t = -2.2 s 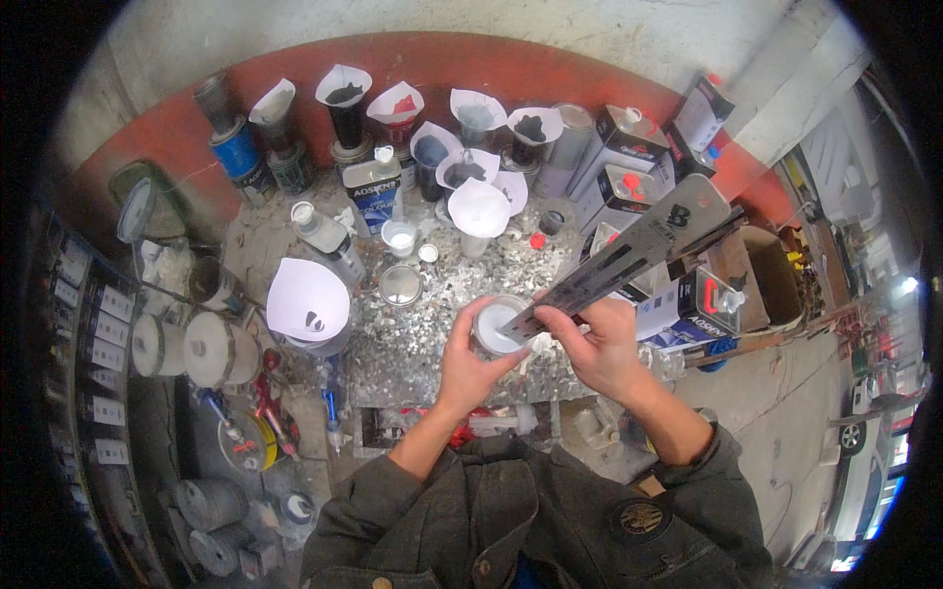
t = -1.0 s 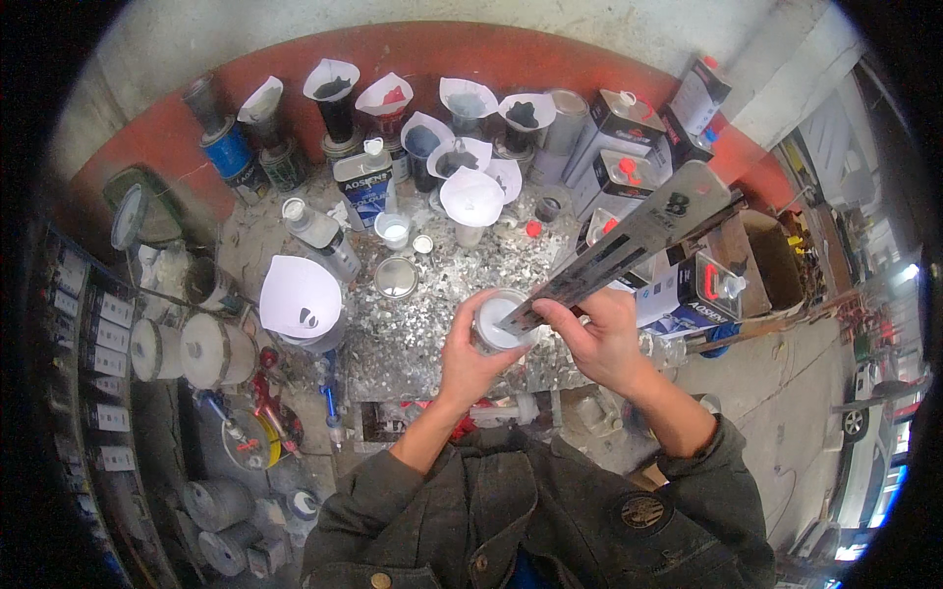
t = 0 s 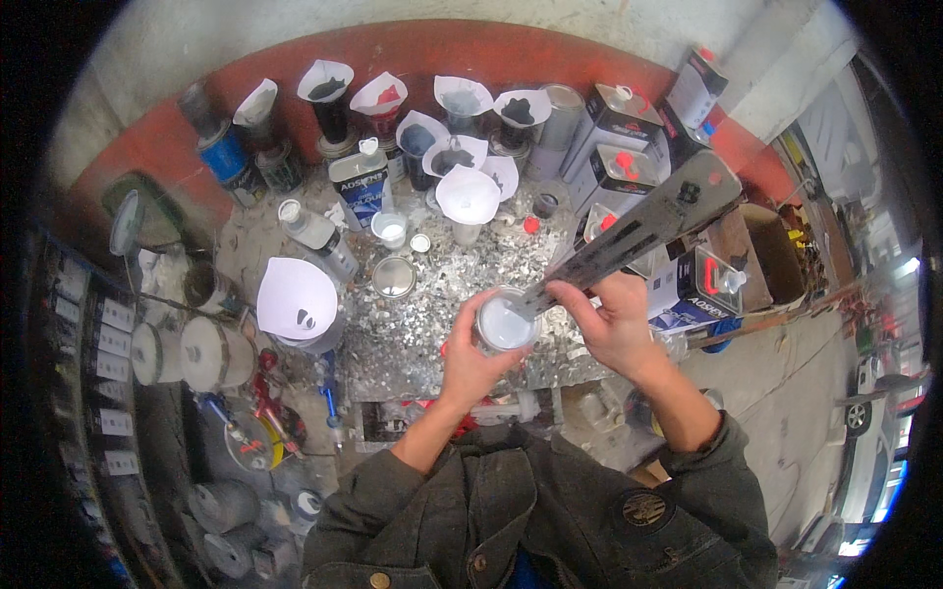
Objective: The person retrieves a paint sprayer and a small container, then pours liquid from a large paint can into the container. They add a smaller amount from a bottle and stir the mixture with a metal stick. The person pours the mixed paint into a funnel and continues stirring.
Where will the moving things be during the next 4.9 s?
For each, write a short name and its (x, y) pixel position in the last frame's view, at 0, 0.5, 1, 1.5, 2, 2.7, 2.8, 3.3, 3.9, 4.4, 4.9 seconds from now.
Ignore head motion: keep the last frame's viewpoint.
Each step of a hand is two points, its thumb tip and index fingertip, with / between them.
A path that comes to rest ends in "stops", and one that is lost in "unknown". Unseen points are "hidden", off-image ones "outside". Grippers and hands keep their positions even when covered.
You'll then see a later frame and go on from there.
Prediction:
small clear mixing cup of white paint: (505, 321) (505, 321) (509, 324) (506, 321) (505, 318) (512, 344) (519, 344) (511, 328) (501, 317) (508, 326) (514, 319)
slotted metal stirring stick: (631, 236) (637, 227) (643, 238) (642, 248) (631, 260) (556, 207) (567, 204) (481, 185) (458, 175) (470, 190) (497, 197)
large metal can with red handle and open clear spout: (693, 292) (693, 292) (693, 292) (693, 292) (693, 292) (693, 292) (693, 292) (680, 291) (669, 290) (678, 299) (666, 341)
left hand: (527, 348)/(494, 292) (527, 346)/(495, 292) (525, 346)/(494, 292) (528, 348)/(493, 291) (531, 347)/(500, 290) (534, 364)/(514, 302) (533, 370)/(516, 307) (527, 355)/(506, 300) (521, 345)/(485, 285) (527, 352)/(494, 299) (532, 345)/(499, 297)
right hand: (550, 292)/(554, 279) (553, 281)/(557, 269) (555, 280)/(560, 266) (553, 298)/(556, 287) (546, 312)/(552, 299) (554, 307)/(565, 287) (592, 291)/(611, 257) (695, 299)/(714, 303) (674, 324)/(706, 307) (669, 318)/(721, 313) (672, 380)/(723, 315)

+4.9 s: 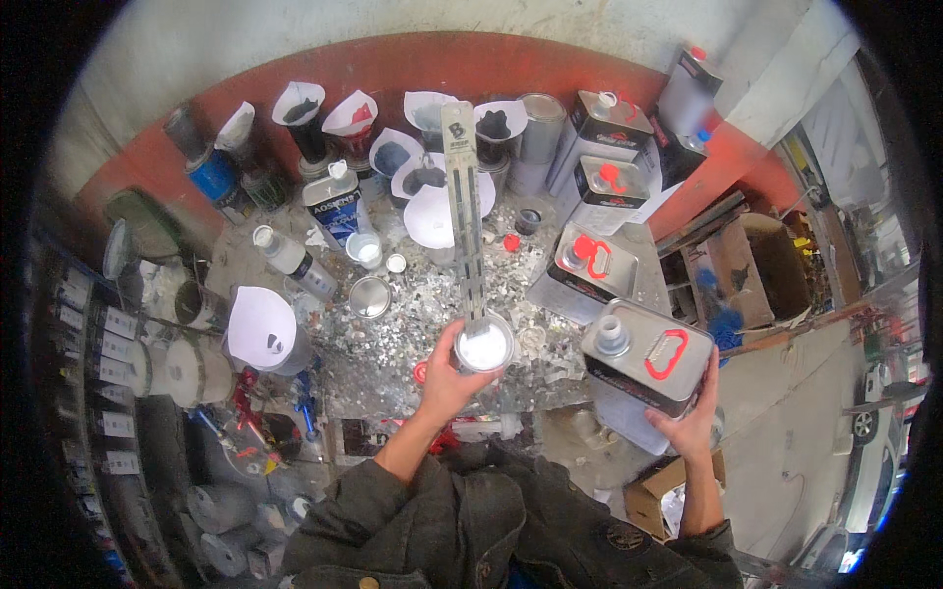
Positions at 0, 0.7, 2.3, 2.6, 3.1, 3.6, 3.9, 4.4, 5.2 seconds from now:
small clear mixing cup of white paint: (482, 345) (505, 350) (511, 351) (513, 352) (478, 354) (464, 353) (473, 355) (473, 368) (454, 347)
slotted metal stirring stick: (466, 218) (507, 220) (516, 219) (516, 223) (444, 219) (428, 206) (452, 209) (506, 229) (559, 281)
large metal can with red handle and open clear spout: (645, 371) (608, 373) (603, 371) (612, 381) (671, 361) (678, 311) stops
left hand: (499, 372)/(468, 321) (516, 376)/(492, 325) (521, 374)/(498, 323) (526, 377)/(502, 326) (497, 383)/(466, 326) (479, 383)/(444, 325) (486, 387)/(458, 324) (484, 399)/(468, 335) (472, 378)/(448, 317)
right hand: (648, 414)/(711, 344) (631, 424)/(660, 329) (635, 422)/(649, 320) (632, 430)/(666, 334) (677, 373)/(735, 353) (674, 330)/(726, 339) (676, 319)/(688, 299) (479, 309)/(493, 300) (488, 340)/(486, 324)

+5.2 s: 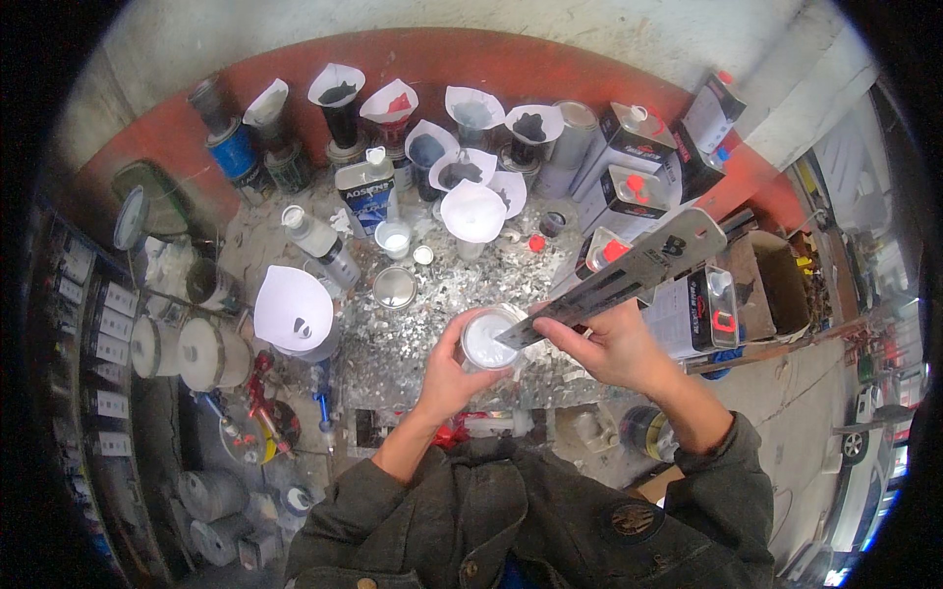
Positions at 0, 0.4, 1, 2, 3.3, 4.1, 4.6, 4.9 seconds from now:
slotted metal stirring stick: (611, 280) (630, 257) (612, 265) (611, 268) (611, 246) (611, 231) (619, 249) (625, 234)
right hand: (542, 332)/(540, 317) (545, 315)/(540, 295) (538, 320)/(537, 303) (529, 325)/(521, 304) (534, 302)/(528, 277) (539, 289)/(528, 252) (527, 308)/(517, 263) (544, 291)/(533, 247)

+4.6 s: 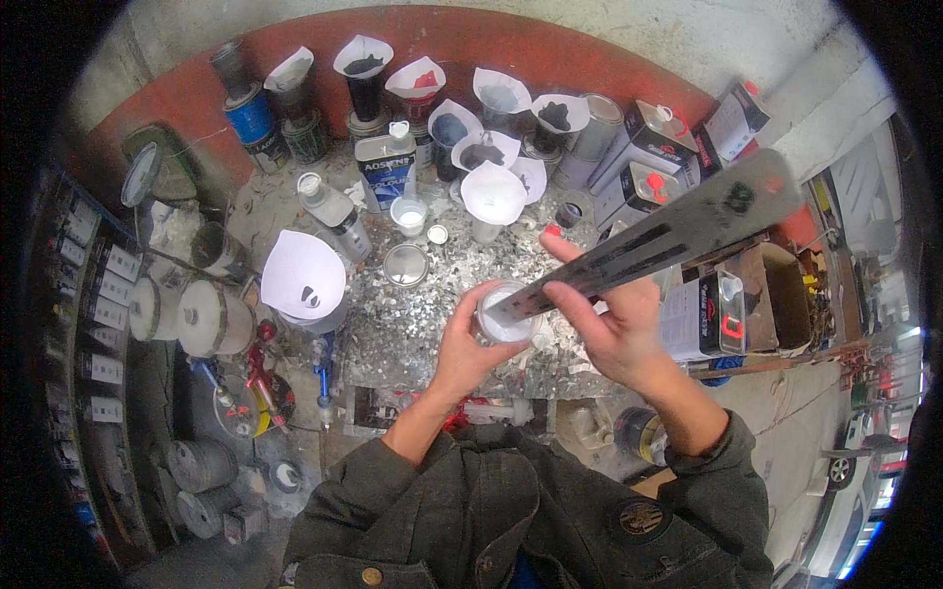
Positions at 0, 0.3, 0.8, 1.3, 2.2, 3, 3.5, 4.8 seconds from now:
right hand: (553, 289)/(549, 242) (571, 275)/(565, 229) (552, 299)/(550, 252) (560, 290)/(556, 246) (559, 289)/(559, 245) (563, 279)/(564, 235) (581, 267)/(585, 225) (551, 297)/(550, 251)

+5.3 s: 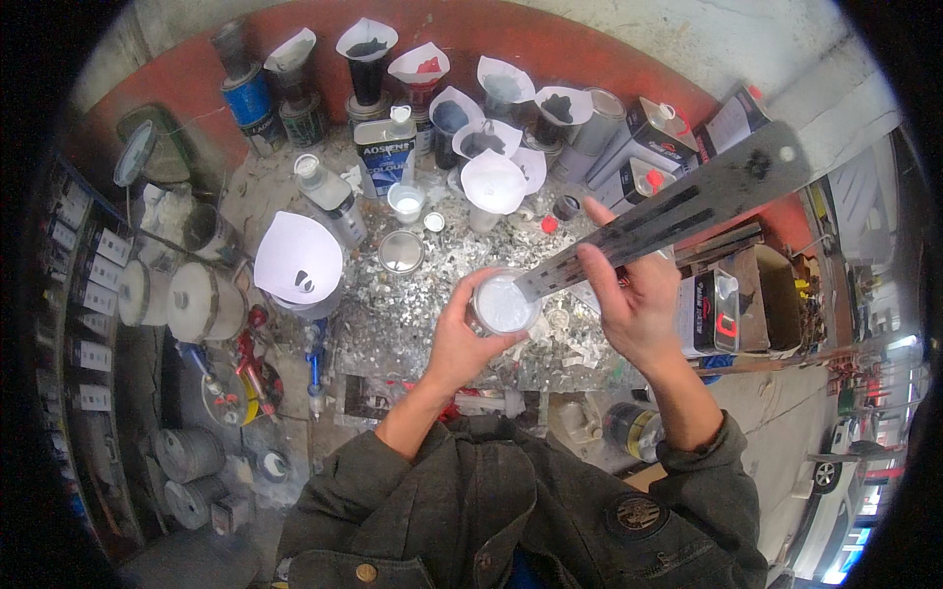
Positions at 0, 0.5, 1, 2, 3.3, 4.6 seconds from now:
small clear mixing cup of white paint: (504, 302) (505, 303) (500, 297) (491, 299) (255, 247) (259, 247)
slotted metal stirring stick: (666, 211) (665, 237) (650, 242) (644, 239) (324, 86) (236, 92)
left hand: (524, 338)/(498, 271) (522, 335)/(495, 270) (523, 332)/(493, 265) (516, 333)/(485, 265) (277, 284)/(250, 213) (281, 277)/(249, 216)
right hand: (581, 254)/(589, 208) (567, 270)/(576, 220) (563, 272)/(569, 225) (546, 277)/(546, 237) (290, 98)/(304, 65) (210, 124)/(216, 79)

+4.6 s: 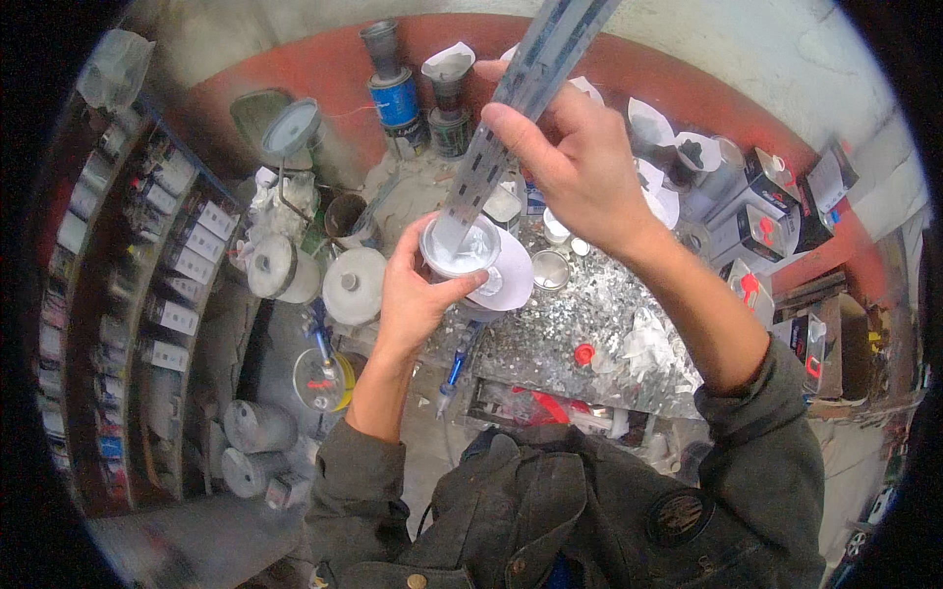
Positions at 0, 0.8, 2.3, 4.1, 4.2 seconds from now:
small clear mixing cup of white paint: (460, 244) (455, 244) (679, 334) (679, 343) (682, 344)
slotted metal stirring stick: (522, 100) (516, 113) (811, 278) (705, 232) (709, 234)
large metal can with red handle and open clear spout: (799, 350) (799, 350) (799, 350) (773, 404) (769, 408)
left hand: (484, 276)/(448, 213) (483, 275)/(445, 211) (689, 364)/(675, 304) (685, 369)/(675, 317) (686, 370)/(676, 318)
right hand: (493, 120)/(490, 78) (484, 146)/(477, 97) (750, 309)/(762, 267) (770, 438)/(816, 397) (768, 442)/(814, 397)

